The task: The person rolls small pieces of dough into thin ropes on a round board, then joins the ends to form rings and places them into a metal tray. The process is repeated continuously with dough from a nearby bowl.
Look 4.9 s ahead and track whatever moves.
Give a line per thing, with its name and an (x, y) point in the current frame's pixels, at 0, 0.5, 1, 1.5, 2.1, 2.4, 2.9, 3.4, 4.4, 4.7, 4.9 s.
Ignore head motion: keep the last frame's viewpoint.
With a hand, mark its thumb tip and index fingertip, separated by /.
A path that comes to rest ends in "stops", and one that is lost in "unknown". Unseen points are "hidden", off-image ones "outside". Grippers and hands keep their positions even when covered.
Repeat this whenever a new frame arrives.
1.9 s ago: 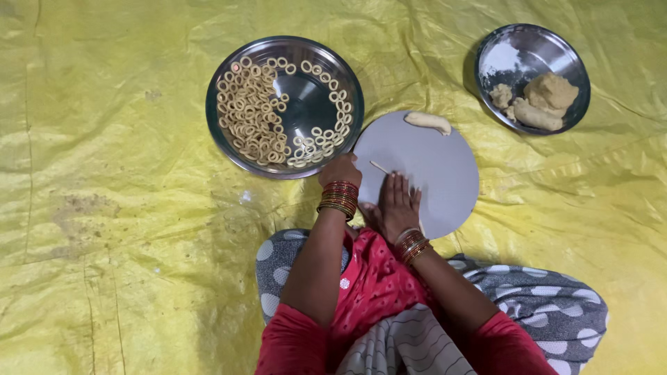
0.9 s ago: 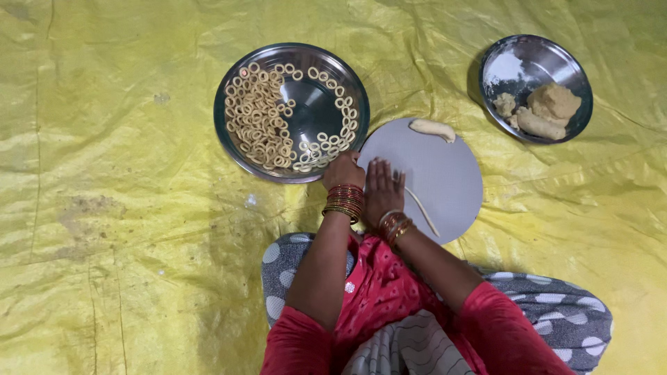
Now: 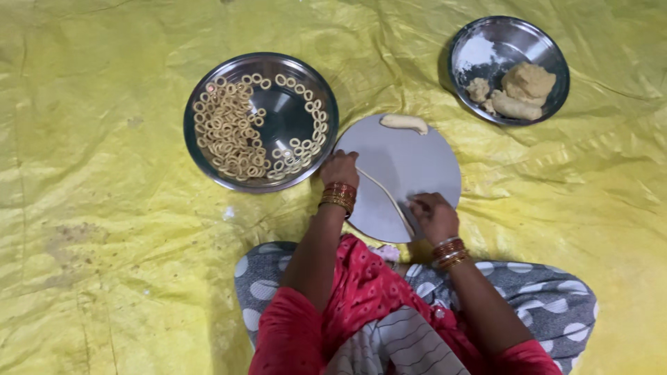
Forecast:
thin dough rope: (388, 194) (387, 191) (390, 189) (397, 191) (404, 201) (413, 200) (415, 187) (415, 184) (400, 169) stops
left hand: (349, 167)/(356, 156) (349, 166)/(347, 170) (379, 170)/(382, 165) (377, 181)/(390, 169) (382, 190)/(393, 171) (377, 187)/(379, 166) (372, 184)/(375, 163) (371, 175)/(369, 161) (264, 139)/(263, 124) (274, 135)/(275, 121) (284, 120)/(285, 111)
right hand: (411, 204)/(415, 198) (396, 199)/(395, 185) (388, 200)/(381, 193) (392, 196)/(381, 193) (395, 198)/(385, 195) (404, 192)/(395, 187) (394, 193)/(398, 178) (396, 194)/(398, 179) (395, 189)/(396, 174) (398, 188)/(398, 173) (408, 186)/(406, 172)

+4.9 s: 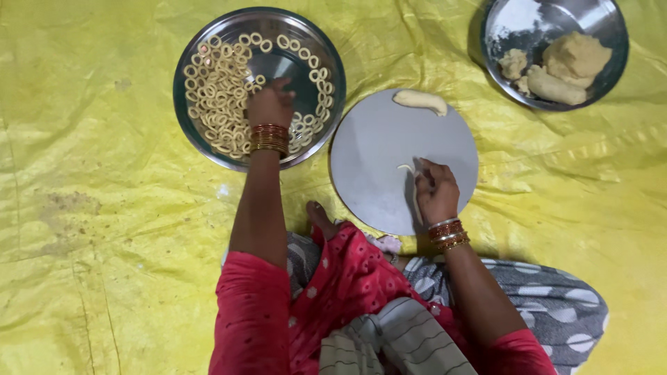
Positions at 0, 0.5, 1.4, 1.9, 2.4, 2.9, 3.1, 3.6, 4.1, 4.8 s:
small dough ring: hidden hidden hidden hidden hidden (387, 173) (387, 166) (392, 171) (399, 171) (403, 166)
left hand: (289, 95)/(290, 84) (391, 173)/(394, 166) (386, 159)/(389, 151) (397, 167)/(401, 152) (395, 175)/(412, 160) (382, 177)/(394, 151) (386, 166)/(382, 142) (391, 172)/(385, 148) (390, 170)/(387, 147) (391, 158)/(377, 138)
right hand: (422, 177)/(422, 161) (430, 177)/(432, 165) (405, 186)/(398, 182) (403, 182)/(396, 178) (406, 181)/(398, 175) (412, 177)/(402, 175) (410, 183)/(404, 177) (399, 186)/(403, 173) (411, 172)/(404, 168) (414, 170)/(409, 165)

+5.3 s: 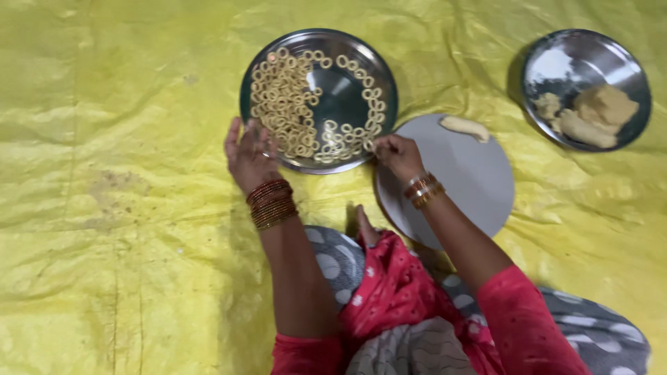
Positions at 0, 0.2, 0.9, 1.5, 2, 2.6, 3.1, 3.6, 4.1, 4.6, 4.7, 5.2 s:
thin dough rope: (440, 207) (440, 207) (440, 207) (440, 207) (444, 201) (448, 195) (451, 192) (449, 191) (448, 188) (466, 209) hidden hidden
small dough ring: (369, 146) (342, 120) hidden hidden hidden hidden hidden hidden hidden hidden hidden hidden
left hand: (252, 123)/(237, 114) (256, 123)/(247, 115) (259, 120)/(257, 109) (354, 122)/(343, 107) (358, 129)/(356, 119) (362, 132)/(364, 123) (367, 132)/(369, 123) (370, 131)/(372, 124) (370, 133)/(372, 127) stops
right hand: (379, 148)/(375, 147) (348, 121)/(346, 120) (335, 133)/(329, 116) (457, 212)/(479, 196) (430, 203)/(472, 187) (416, 215)/(455, 197) (413, 205)/(455, 189) (416, 205)/(457, 187) (416, 205)/(452, 184) (406, 190)/(444, 172) (421, 183)/(457, 166) (429, 186)/(464, 167)

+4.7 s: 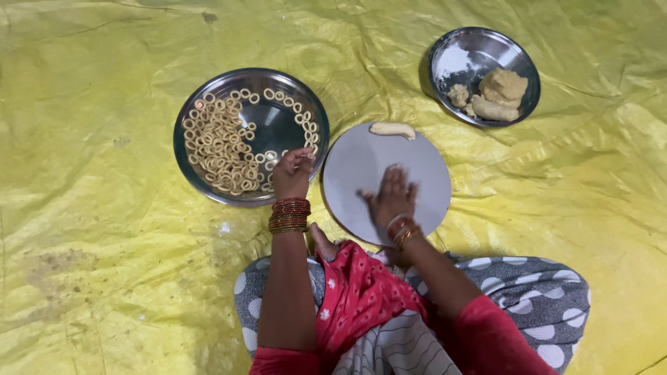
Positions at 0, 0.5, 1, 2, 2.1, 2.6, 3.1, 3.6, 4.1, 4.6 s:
thin dough rope: hidden hidden hidden (402, 171) (400, 173) (393, 184) (401, 181) (403, 185) (395, 198) (395, 196)
left hand: (309, 159)/(310, 151) (310, 159)/(312, 151) (314, 160)/(316, 152) stops
right hand: (364, 190)/(391, 169) (372, 191)/(397, 168) (377, 179)/(407, 158) (382, 178)/(413, 160) (378, 182)/(407, 163) (377, 204)/(404, 180) (385, 195)/(418, 178) (389, 201)/(420, 180) (376, 239)/(406, 209) (380, 222)/(409, 199)

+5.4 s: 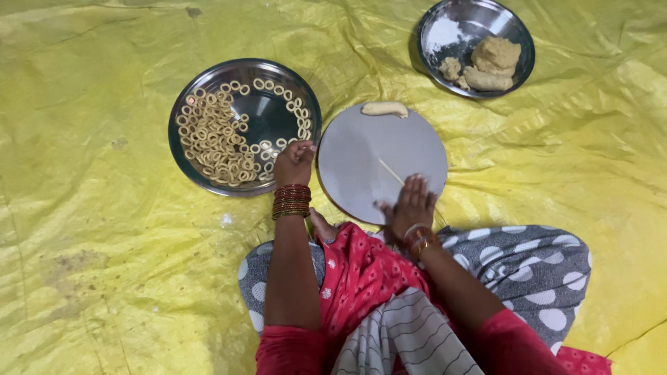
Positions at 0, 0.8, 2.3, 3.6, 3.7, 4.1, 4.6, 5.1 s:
thin dough rope: (397, 177) (397, 176) (399, 171) (376, 188) (375, 190) (381, 187) stops
left hand: (312, 148)/(310, 144) (314, 150)/(312, 145) (354, 185)/(351, 168) (372, 183)/(375, 169) (373, 185)/(375, 171) (381, 188)/(385, 171) (380, 187)/(388, 168) (371, 178)/(369, 161)
right hand: (381, 199)/(411, 174) (378, 202)/(413, 180) (413, 182)/(412, 179) (387, 195)/(381, 194) (386, 194)/(379, 195) (388, 190)/(381, 192) (390, 189)/(382, 192) (388, 191)/(385, 186)

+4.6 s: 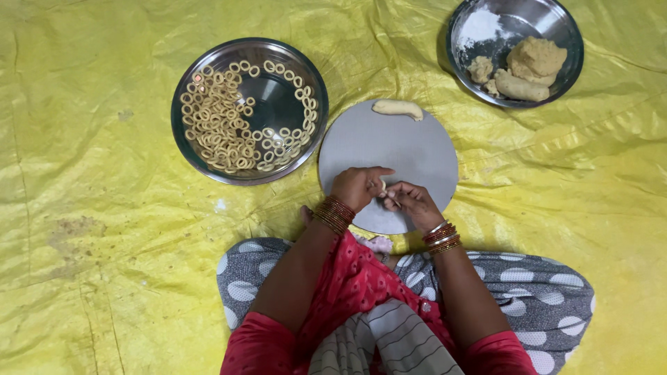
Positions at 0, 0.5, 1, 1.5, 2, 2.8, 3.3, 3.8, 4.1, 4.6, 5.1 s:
thin dough rope: (388, 194) (388, 192) (385, 192) (387, 196) (389, 199) (389, 199) (389, 199) (389, 199) (389, 199) (382, 189) (378, 184)
small dough ring: hidden (373, 173) (371, 168) (355, 158) (275, 117) (273, 114) (273, 112) hidden hidden hidden hidden
left hand: (381, 190)/(393, 171) (375, 178)/(375, 160) (372, 175)/(374, 157) (357, 158)/(352, 140) (270, 117)/(267, 100) (270, 116)/(273, 101) (268, 129)/(268, 103) (262, 121)/(270, 112) (309, 102)/(320, 92) (375, 188)/(376, 189) (371, 192)/(370, 186)
right hand: (393, 193)/(384, 194) (392, 195)/(390, 188) (392, 194)/(390, 187) (393, 190)/(391, 187) (395, 191)/(393, 186) (397, 186)/(393, 183) (398, 184)/(393, 181) (399, 181)/(394, 178) (405, 178)/(399, 175) (413, 180)/(408, 177) (390, 187)/(384, 181)

